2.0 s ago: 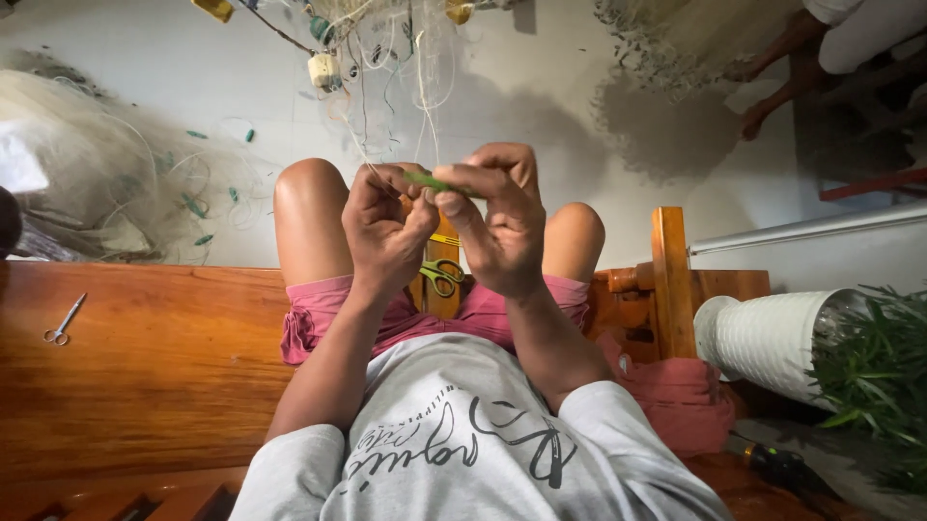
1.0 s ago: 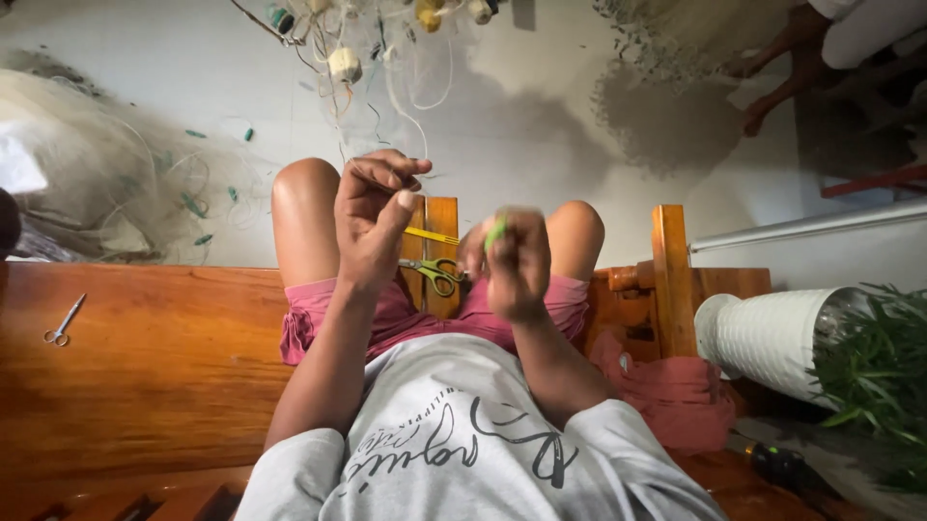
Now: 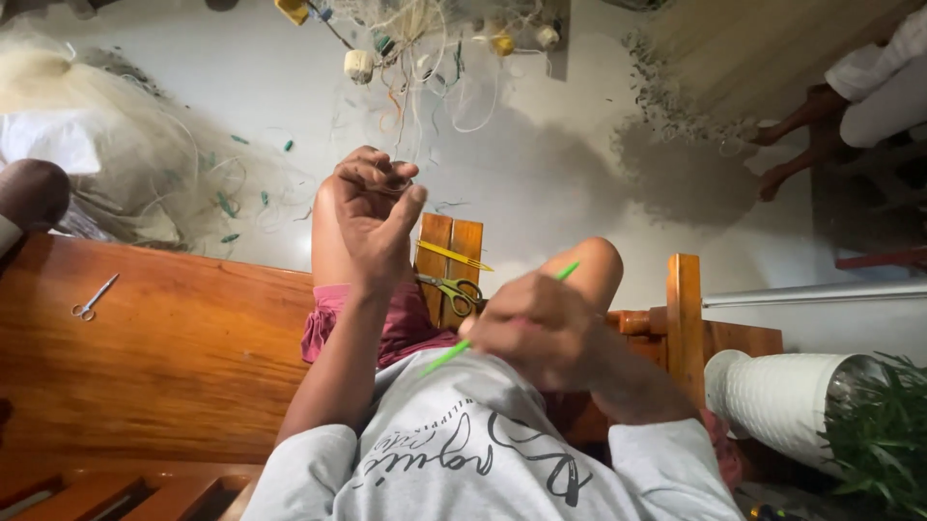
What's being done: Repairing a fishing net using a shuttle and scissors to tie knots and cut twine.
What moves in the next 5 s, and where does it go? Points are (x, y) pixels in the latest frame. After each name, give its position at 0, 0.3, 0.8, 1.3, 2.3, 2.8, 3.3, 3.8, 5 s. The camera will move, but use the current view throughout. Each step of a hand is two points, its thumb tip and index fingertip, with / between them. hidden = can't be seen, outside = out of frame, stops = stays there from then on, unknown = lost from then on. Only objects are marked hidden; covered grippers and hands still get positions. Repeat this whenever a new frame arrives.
green netting shuttle: (500, 320) (481, 347) (526, 257) (528, 179) (626, 263) (547, 242) (625, 293) (515, 271) (508, 196)
fishing net with cord and floats: (420, 43) (420, 49) (423, 54) (417, 52) (439, 27) (435, 39) (426, 45) (416, 41) (453, 46)
left hand: (422, 189)/(381, 182) (438, 210)/(393, 193) (419, 254)/(397, 209) (410, 293)/(410, 224) (461, 242)/(440, 181) (454, 199)/(436, 190) (464, 202)/(434, 201) (397, 186)/(398, 192) (422, 229)/(470, 202)
right hand: (473, 350)/(469, 341) (457, 371)/(445, 361) (530, 274)/(505, 253) (469, 200)/(470, 193) (583, 273)/(633, 248) (501, 241)/(479, 235) (564, 290)/(543, 283) (482, 301)/(492, 258) (473, 222)/(466, 214)

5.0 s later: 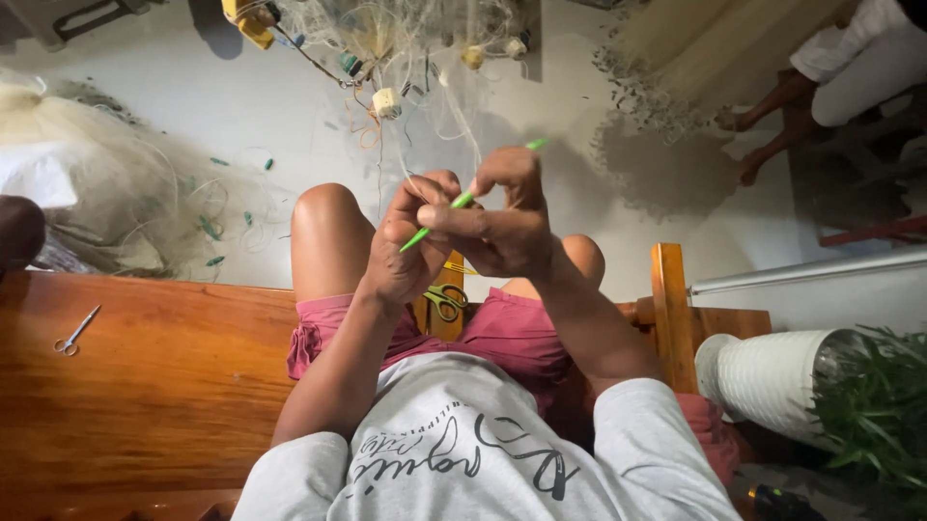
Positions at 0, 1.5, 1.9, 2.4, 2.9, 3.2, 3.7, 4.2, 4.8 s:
green netting shuttle: (471, 197) (640, 340) (584, 208) (511, 194) (495, 174) (483, 171) (477, 157) (634, 232) (487, 292)
fishing net with cord and floats: (406, 55) (400, 80) (398, 64) (390, 36) (393, 20) (403, 32) (398, 31) (387, 40) (402, 42)
left hand: (390, 236)/(438, 206) (406, 205)/(383, 210) (387, 205)/(380, 200) (368, 167)/(352, 170) (398, 168)/(384, 173) (413, 175)/(398, 182) (460, 196)/(441, 204) (388, 177)/(375, 191) (415, 185)/(380, 185)
right hand: (440, 225)/(431, 217) (631, 337)/(631, 348) (597, 216)/(575, 167) (504, 192)/(494, 167) (487, 171)/(483, 153) (475, 167)/(473, 154) (454, 165)/(464, 131) (614, 235)/(623, 229) (491, 324)/(457, 277)

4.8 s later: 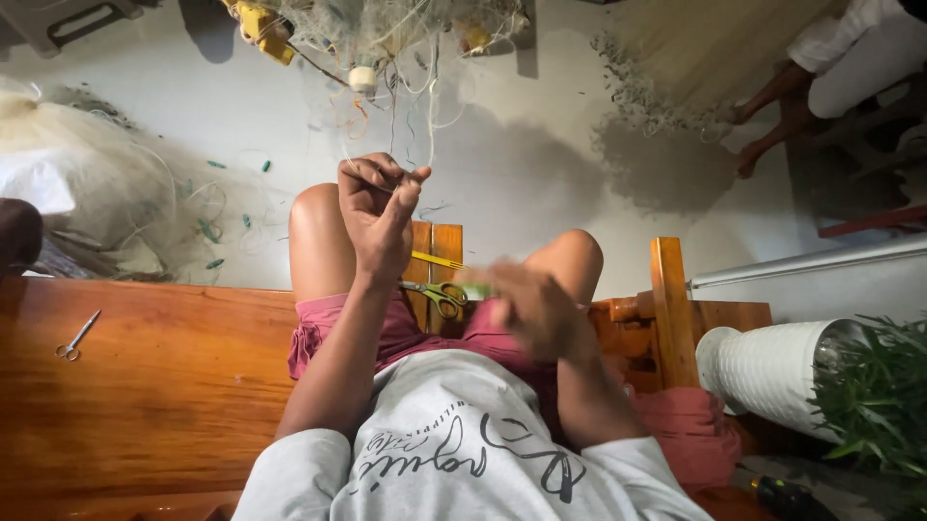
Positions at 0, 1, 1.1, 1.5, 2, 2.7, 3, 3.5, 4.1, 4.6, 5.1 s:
green netting shuttle: (485, 289) (452, 180) (447, 184) (530, 241) (506, 312) (440, 369) (481, 354) (487, 353) (492, 136) (471, 165) (575, 246)
fishing net with cord and floats: (394, 41) (391, 41) (388, 39) (374, 41) (375, 58) (389, 64) (387, 62) (386, 52) (380, 34) (413, 29) (414, 27)
left hand: (410, 184)/(376, 184) (352, 183)/(380, 190) (359, 179)/(381, 187) (395, 195)/(383, 193) (371, 191)/(352, 195) (388, 205)/(370, 211) (385, 194)/(364, 205) (427, 200)/(381, 203) (372, 155)/(381, 173) (422, 144)/(426, 160) (422, 140)/(417, 161)
right hand: (489, 322)/(454, 275) (447, 181)/(449, 170) (441, 185)/(441, 174) (516, 253)/(516, 215) (489, 321)/(484, 301) (428, 366)/(408, 357) (457, 362)/(438, 356) (465, 369)/(435, 351) (463, 141)/(466, 127) (461, 169)/(460, 137) (554, 257)/(568, 228)

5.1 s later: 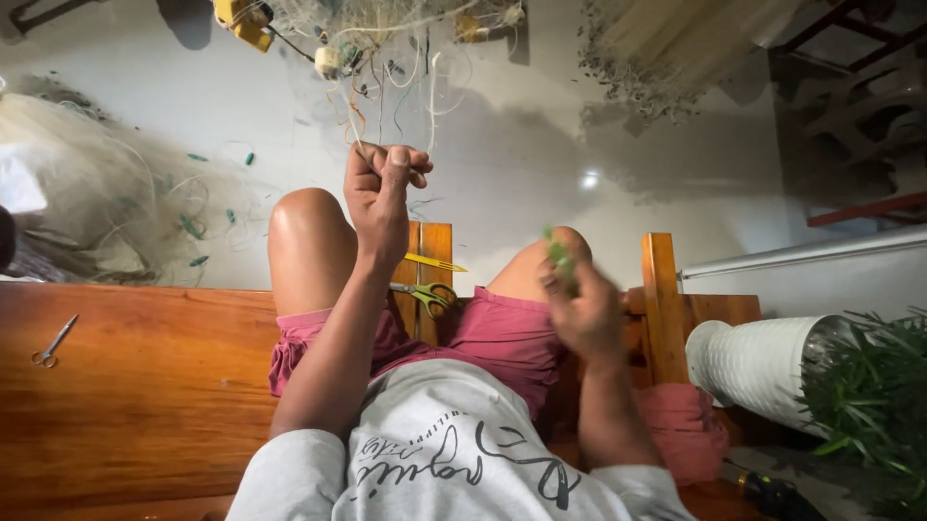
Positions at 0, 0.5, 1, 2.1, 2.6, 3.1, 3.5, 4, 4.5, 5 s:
green netting shuttle: (559, 258) (526, 359) (480, 167) (515, 260) (491, 266) (523, 329) (578, 297) (422, 281) (368, 235) (331, 210)
fishing net with cord and floats: (384, 29) (387, 39) (356, 23) outside (368, 11) (372, 19) (355, 19) (359, 21) (359, 20) (375, 6)
left hand: (396, 150)/(392, 172) (431, 163)/(398, 188) (369, 164)/(379, 184) (419, 158)/(430, 172) (378, 162)/(370, 177) (401, 157)/(375, 181) (409, 207)/(382, 203) (411, 344)/(409, 228) (337, 195)/(337, 189) (317, 167)/(308, 181)
right hand: (538, 270)/(552, 238) (479, 343)/(477, 338) (498, 168)/(488, 133) (477, 279)/(476, 254) (472, 274)/(470, 265) (485, 314)/(471, 320) (511, 284)/(503, 279) (430, 298)/(406, 277) (506, 244)/(501, 246) (429, 311)/(418, 300)

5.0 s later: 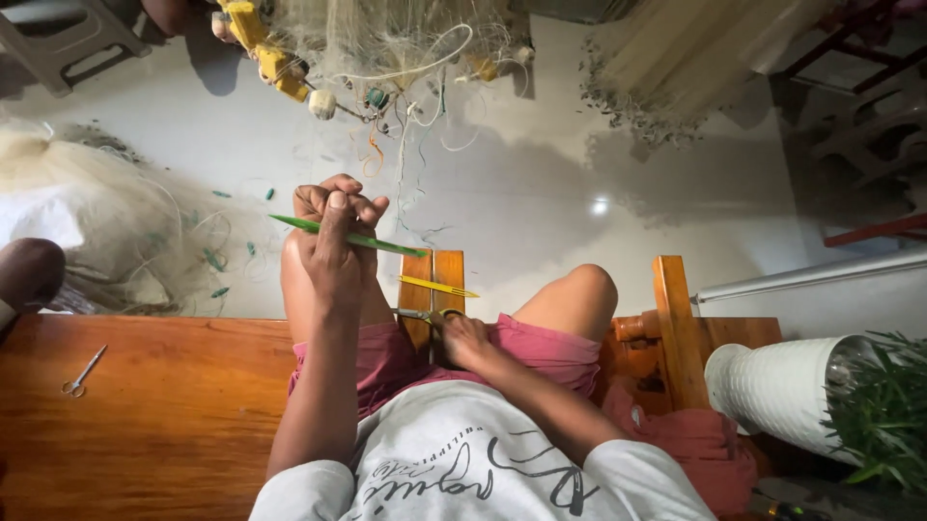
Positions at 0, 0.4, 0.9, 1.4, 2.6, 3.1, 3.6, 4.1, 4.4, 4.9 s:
green netting shuttle: (348, 236) (353, 240) (336, 245) (367, 244) (390, 248) (338, 223) (354, 224) (411, 220) (508, 201) (497, 145)
green-handled scissors: (433, 317) (432, 317) (433, 328) (511, 277) (480, 223) (460, 290) (431, 321) stops
fishing net with cord and floats: (388, 55) (375, 48) (352, 46) (344, 60) (366, 70) (359, 58) (361, 37) (369, 15) outside (404, 22)
left hand: (336, 196)/(328, 210) (345, 200)/(336, 212) (323, 204)/(313, 216) (368, 206)/(353, 219) (402, 211)/(390, 225) (323, 177)/(312, 193) (350, 184)/(336, 193) (427, 189)/(414, 186) (456, 209)/(429, 210) (405, 211)/(406, 204)
right hand: (441, 335)/(430, 324) (438, 333)/(430, 323) (451, 339)/(443, 331) (492, 286)/(521, 244) (481, 239)/(487, 198) (482, 310)/(464, 282) (462, 329)/(452, 319) (418, 250)/(425, 207) (550, 204)/(514, 202) (536, 88)/(454, 99)

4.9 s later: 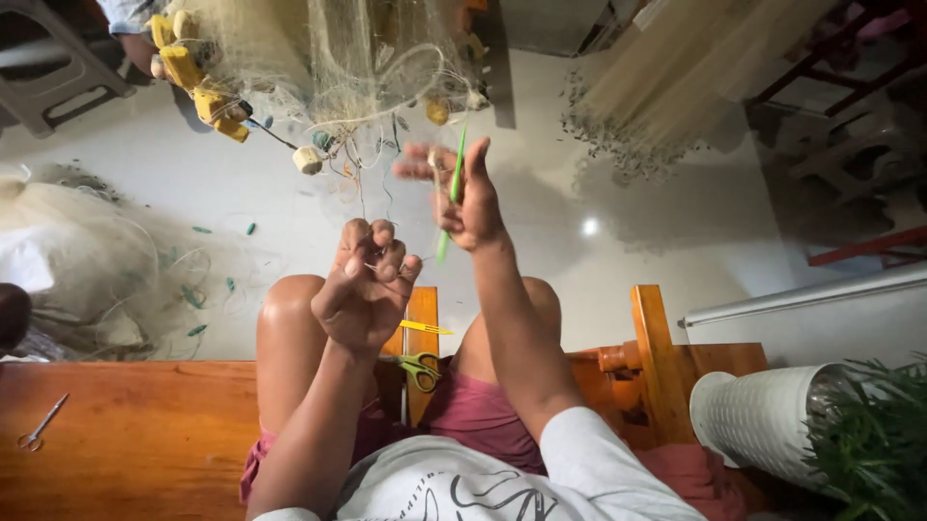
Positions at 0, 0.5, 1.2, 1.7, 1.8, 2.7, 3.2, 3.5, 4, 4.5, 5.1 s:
green netting shuttle: (453, 191) (558, 169) (553, 172) (578, 177) (581, 179) (590, 178) (599, 179) (674, 184) (740, 154) (696, 148) (573, 159)
fishing net with cord and floats: (348, 80) (345, 52) (314, 75) (304, 83) (306, 80) (333, 75) (351, 70) (348, 55) (336, 31) (324, 32) (318, 42)
left hand: (351, 265)/(354, 257) (273, 217)/(301, 230) (268, 219)/(287, 206) (314, 226)/(301, 222) (320, 228)/(304, 228) (304, 240)/(294, 238) (323, 226)/(326, 224) (365, 172)/(431, 120) (343, 106)/(354, 71) (404, 72)/(409, 58) (325, 90)/(334, 89)
right hand: (488, 137)/(410, 147) (579, 122)/(576, 107) (567, 129)/(559, 119) (606, 137)/(595, 129) (609, 139)/(599, 132) (613, 138)/(606, 130) (625, 140)/(615, 132) (718, 143)/(704, 125) (783, 105)/(779, 92) (726, 100)/(718, 95) (583, 115)/(580, 117)

